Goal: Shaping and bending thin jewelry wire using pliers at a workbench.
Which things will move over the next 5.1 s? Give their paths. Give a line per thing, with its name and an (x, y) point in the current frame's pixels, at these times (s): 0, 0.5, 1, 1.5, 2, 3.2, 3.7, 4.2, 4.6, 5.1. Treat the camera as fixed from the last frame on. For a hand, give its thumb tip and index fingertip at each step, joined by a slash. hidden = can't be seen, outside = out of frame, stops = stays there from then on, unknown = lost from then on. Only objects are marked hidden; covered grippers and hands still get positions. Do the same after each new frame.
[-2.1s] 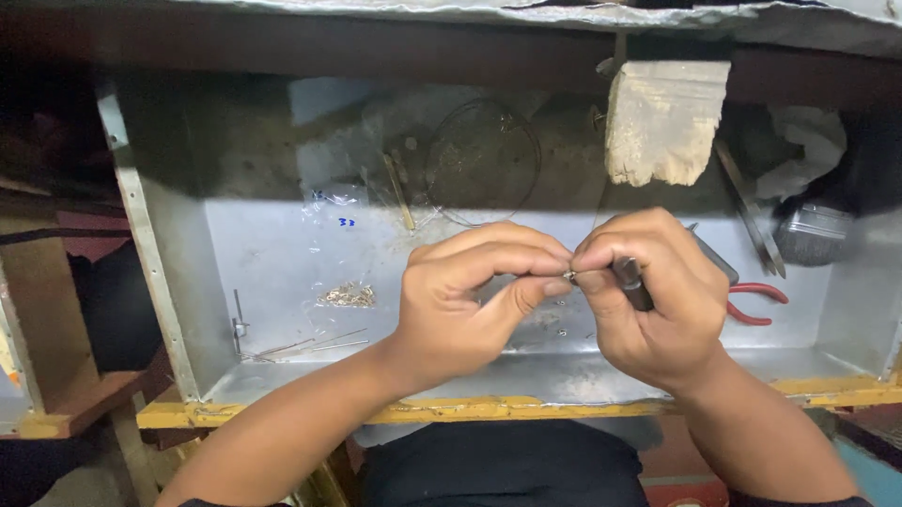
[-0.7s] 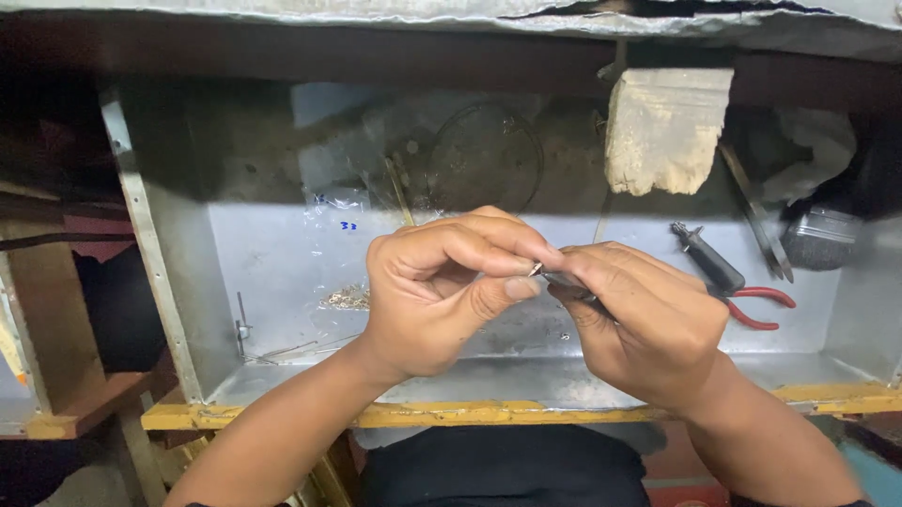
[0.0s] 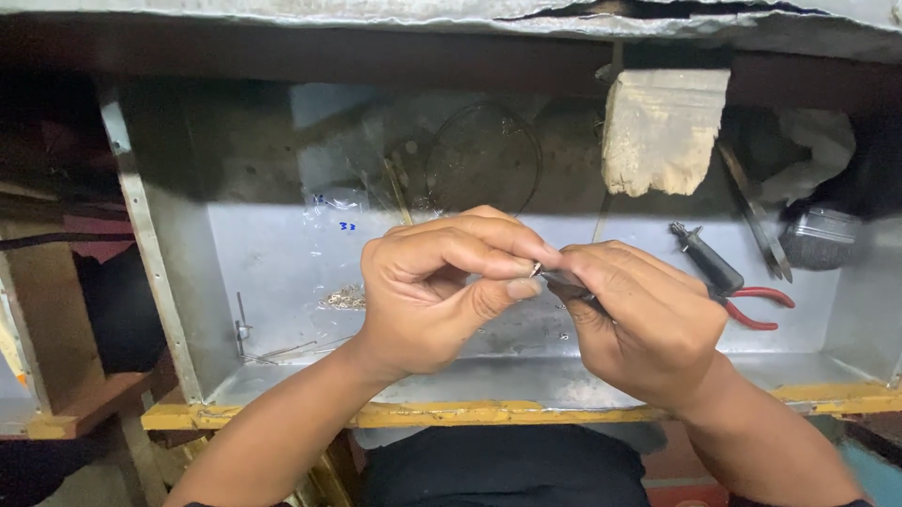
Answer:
small metal jewelry piece: (536, 269) (536, 272) (538, 285) (541, 290) (541, 296) (540, 292) (544, 287) stops
dark needle-nose pliers: (581, 290) (578, 289) (580, 296) (582, 300) (583, 302) (578, 306) (580, 303) (578, 303) (581, 306) (582, 327)
left hand: (532, 291)/(527, 277) (533, 297)/(523, 283) (536, 311)/(526, 296) (539, 316)/(530, 299) (539, 321)/(529, 306) (530, 312)/(530, 300) (527, 303)/(533, 296) (531, 303)/(532, 295) (532, 295)/(533, 287) (523, 288)/(528, 289)
right hand: (569, 266)/(558, 268) (570, 258)/(557, 268) (580, 260)/(558, 268) (589, 262)/(562, 275) (579, 271)/(563, 274) (554, 274)/(550, 287) (567, 269)/(554, 275) (558, 275)/(556, 274) (558, 291)/(557, 281) (552, 326)/(542, 324)

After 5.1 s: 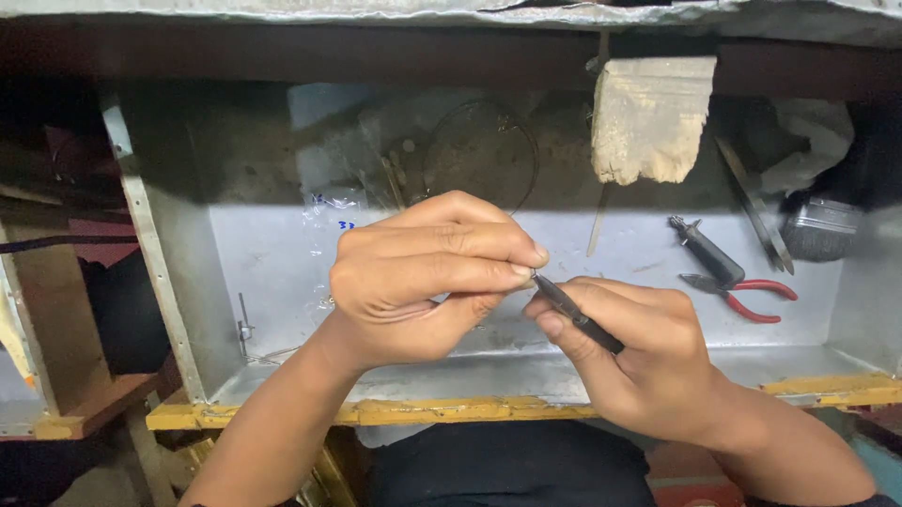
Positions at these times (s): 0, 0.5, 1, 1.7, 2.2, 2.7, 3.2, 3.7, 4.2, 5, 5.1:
small metal jewelry piece: (533, 273) (530, 276) (528, 277) (525, 275) (536, 274) (530, 285) (529, 289) (528, 291) (530, 292) (530, 304) (529, 302)
dark needle-nose pliers: (579, 318) (575, 316) (576, 318) (571, 317) (594, 319) (591, 327) (591, 330) (587, 328) (582, 325) (600, 344) (602, 342)
left hand: (518, 278)/(523, 279) (524, 294)/(518, 280) (526, 295)/(517, 283) (521, 297)/(508, 281) (519, 282)/(526, 278) (525, 295)/(517, 291) (519, 302)/(515, 291) (518, 308)/(514, 295) (525, 309)/(512, 297) (527, 310)/(519, 307) (527, 305)/(517, 305)
right hand: (549, 318)/(540, 317) (549, 307)/(543, 293) (556, 305)/(543, 299) (551, 304)/(541, 282) (577, 317)/(565, 305) (575, 318)/(562, 305) (574, 322)/(562, 307) (582, 313)/(561, 308) (584, 302)/(563, 300) (573, 355)/(566, 340) (578, 353)/(574, 338)

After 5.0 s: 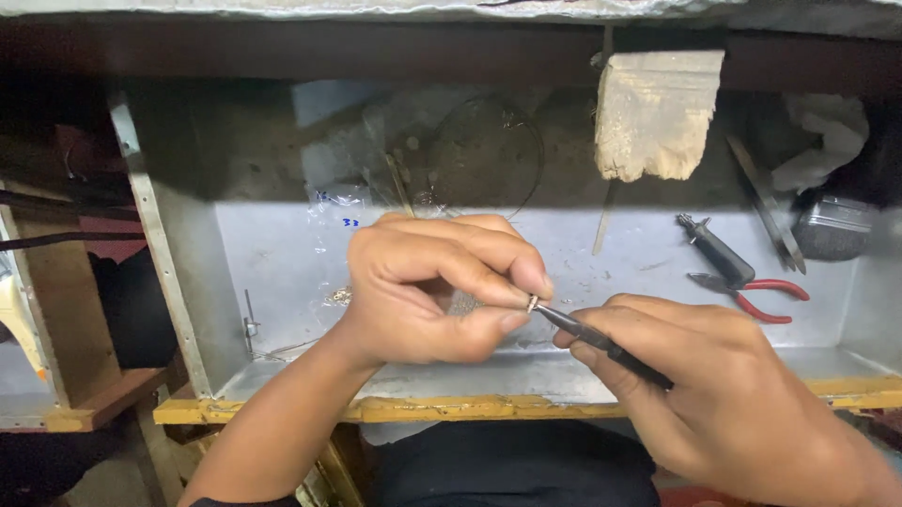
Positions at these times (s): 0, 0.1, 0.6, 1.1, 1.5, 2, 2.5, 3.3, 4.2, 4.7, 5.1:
small metal jewelry piece: (533, 303) (532, 300) (526, 297) (525, 299) (525, 293) (527, 293) (529, 294) (522, 286) (572, 308) (573, 302) (579, 287)
dark needle-nose pliers: (605, 344) (607, 341) (598, 342) (596, 341) (591, 335) (576, 332) (575, 338) (563, 322) (646, 332) (640, 317) (658, 318)
left hand: (530, 309)/(521, 306) (530, 303)/(519, 304) (514, 307)/(511, 300) (516, 311)/(509, 302) (518, 310)/(503, 299) (522, 308)/(508, 298) (524, 309)/(511, 302) (519, 300)/(505, 298) (560, 308)/(563, 311) (559, 326)/(545, 317) (566, 296)/(569, 280)
right hand: (577, 354)/(570, 339) (581, 352)/(578, 337) (577, 346)/(566, 324) (583, 336)/(563, 316) (578, 321)/(562, 318) (556, 319)/(545, 307) (544, 331)/(534, 332) (543, 301)/(530, 299) (588, 313)/(598, 300) (572, 311)/(591, 294) (589, 293)/(599, 276)

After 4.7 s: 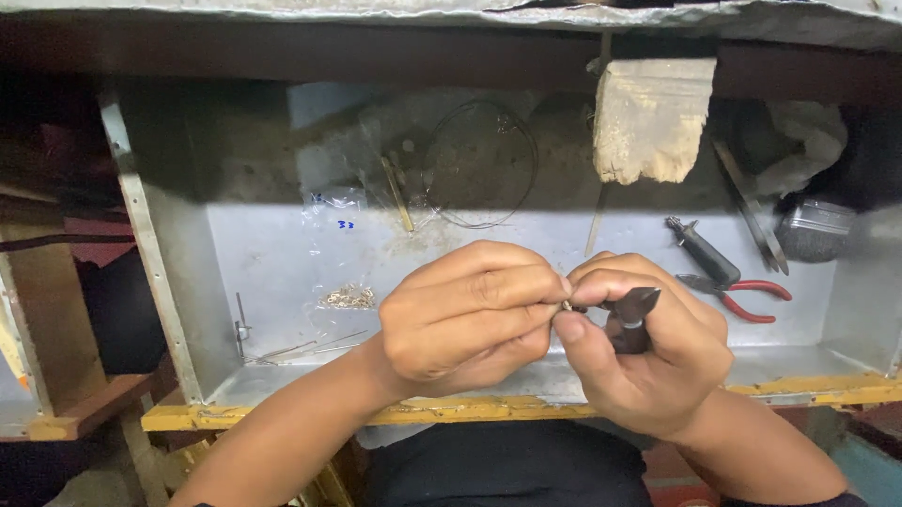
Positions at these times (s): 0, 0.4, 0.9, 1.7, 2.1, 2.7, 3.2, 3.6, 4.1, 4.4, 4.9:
small metal jewelry piece: (567, 304) (573, 290) (556, 301) (559, 301) (551, 291) (497, 296) (501, 326) (504, 320) (506, 311) stops
dark needle-nose pliers: (631, 318) (648, 319) (637, 336) (636, 340) (622, 326) (546, 342) (536, 361) (536, 352) (535, 344) stops
left hand: (555, 327)/(540, 319) (560, 298)/(563, 283) (546, 289)/(556, 293) (551, 303)/(559, 292) (544, 279)/(552, 284) (488, 275)/(505, 286) (495, 302)/(512, 320) (500, 299)/(520, 312) (501, 288)/(521, 302) (499, 284)/(525, 299) (498, 279)/(522, 296)
right hand: (565, 313)/(583, 296) (582, 295)/(591, 279) (560, 305)/(571, 298) (569, 305)/(582, 301) (555, 290)/(577, 290) (526, 371)/(495, 355) (518, 392)/(485, 390) (516, 381)/(490, 382) (516, 366)/(505, 374) (514, 362)/(509, 375) (515, 364)/(501, 372)

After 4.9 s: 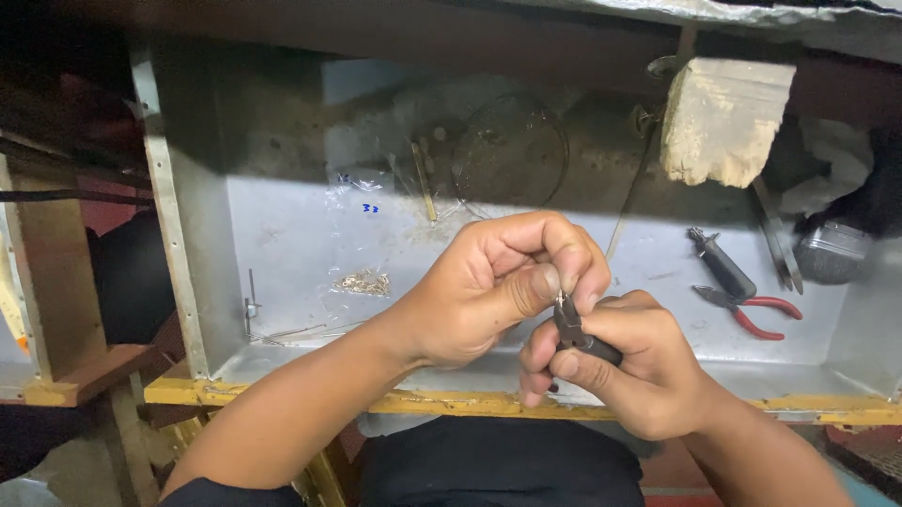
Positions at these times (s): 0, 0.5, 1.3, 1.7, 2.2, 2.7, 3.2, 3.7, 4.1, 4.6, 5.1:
small metal jewelry piece: (561, 297) (564, 304) (570, 296) (571, 318) (571, 325) (568, 323) (561, 282) (565, 298) (570, 306) stops
dark needle-nose pliers: (575, 338) (577, 344) (601, 319) (591, 329) (578, 332) (574, 333) (587, 324) (581, 346) stops
left hand: (560, 270)/(573, 291) (565, 278)/(573, 302) (562, 269)/(574, 285) (569, 287)/(576, 306) (563, 299)/(573, 311) (557, 299)/(562, 311) (552, 259)/(562, 275) (563, 273)/(569, 285) (570, 281)/(575, 295) stops
right hand: (557, 359)/(536, 367) (558, 367)/(543, 379) (576, 301)/(568, 280) (573, 304)/(587, 322) (577, 310)/(584, 327) (567, 311)/(565, 296) (554, 318)/(548, 309) (557, 377)/(513, 372) (559, 382)/(516, 378) (557, 368)/(547, 388) (559, 371)/(549, 397)

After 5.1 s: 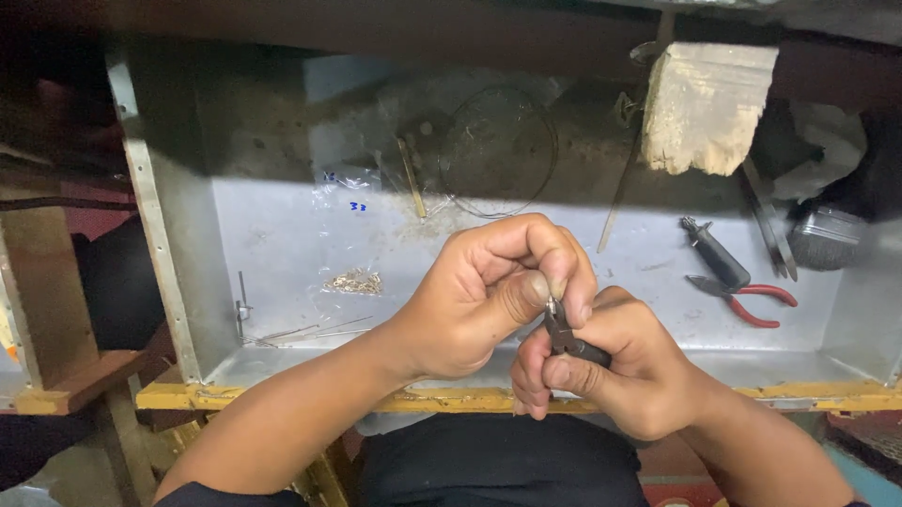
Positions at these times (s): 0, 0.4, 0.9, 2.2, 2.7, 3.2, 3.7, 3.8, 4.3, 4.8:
small metal jewelry piece: (551, 304) (572, 287) (578, 293) (591, 294) (592, 296) (552, 274) (554, 303) stops
dark needle-nose pliers: (568, 344) (673, 305) (657, 329) (654, 273) (657, 281) (604, 332) (576, 349) stops
left hand: (552, 279)/(557, 294) (554, 269)/(554, 279) (566, 281)/(562, 294) (582, 280)/(593, 285) (588, 295)/(592, 284) (548, 261)/(556, 268) (549, 286)/(564, 295) stops
right hand: (544, 368)/(537, 393) (589, 307)/(598, 283) (579, 302)/(598, 288) (607, 307)/(598, 298) (598, 313)/(596, 314) (587, 360)/(536, 348) (559, 381)/(517, 376) (560, 383)/(521, 384) (554, 380)/(512, 381) (550, 372)/(525, 385)

